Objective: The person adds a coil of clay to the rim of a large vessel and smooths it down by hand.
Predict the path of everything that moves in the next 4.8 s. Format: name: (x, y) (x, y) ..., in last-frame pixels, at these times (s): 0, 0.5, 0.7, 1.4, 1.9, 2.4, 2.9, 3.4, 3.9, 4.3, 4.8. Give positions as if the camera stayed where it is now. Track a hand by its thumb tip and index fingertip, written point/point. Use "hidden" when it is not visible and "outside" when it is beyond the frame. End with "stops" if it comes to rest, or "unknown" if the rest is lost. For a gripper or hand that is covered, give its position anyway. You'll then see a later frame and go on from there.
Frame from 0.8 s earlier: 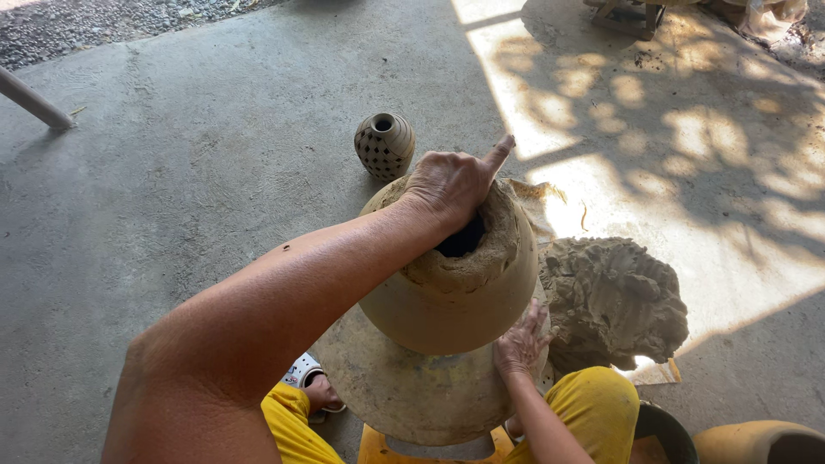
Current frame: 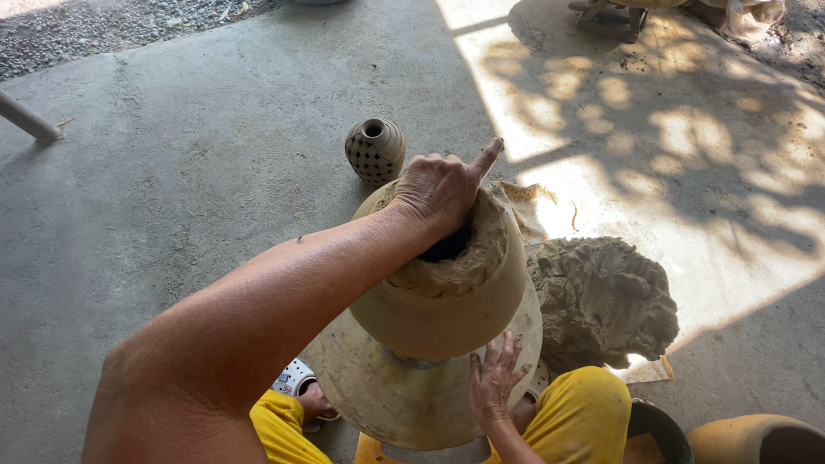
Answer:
left hand: (464, 186)/(497, 137) (467, 181)/(498, 108) (458, 196)/(486, 131) (460, 208)/(490, 137) (491, 179)/(531, 129) (463, 180)/(495, 141) (453, 201)/(479, 129) (445, 212)/(469, 123) (451, 178)/(489, 130) (427, 197)/(453, 127) (349, 176)/(359, 125)
right hand: (473, 354)/(489, 335) (493, 309)/(519, 289) (482, 323)/(511, 301) (497, 303)/(526, 283) (494, 326)/(518, 310) (501, 316)/(523, 298) (485, 339)/(509, 321) (496, 314)/(521, 293) (474, 345)/(498, 325) (490, 340)/(516, 324) (575, 290)/(593, 260)

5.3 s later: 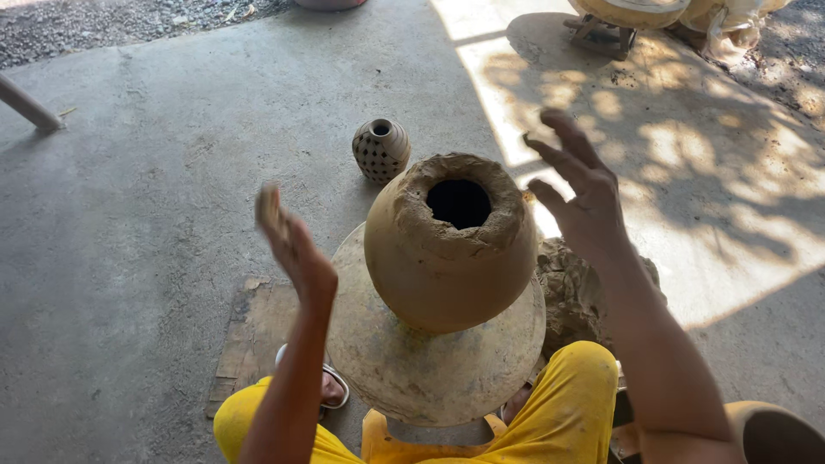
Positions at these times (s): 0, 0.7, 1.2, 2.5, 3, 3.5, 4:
left hand: (304, 226)/(286, 193) (373, 325)/(349, 307) (381, 311)/(360, 292) (375, 331)/(352, 311) (354, 305)/(334, 284) (357, 319)/(335, 298) (368, 319)/(344, 298)
right hand: (533, 180)/(528, 133) (444, 284)/(435, 267) (453, 293)/(437, 268) (565, 178)/(556, 160) (441, 150)/(433, 148) (512, 175)/(500, 175) (512, 149)/(502, 137)

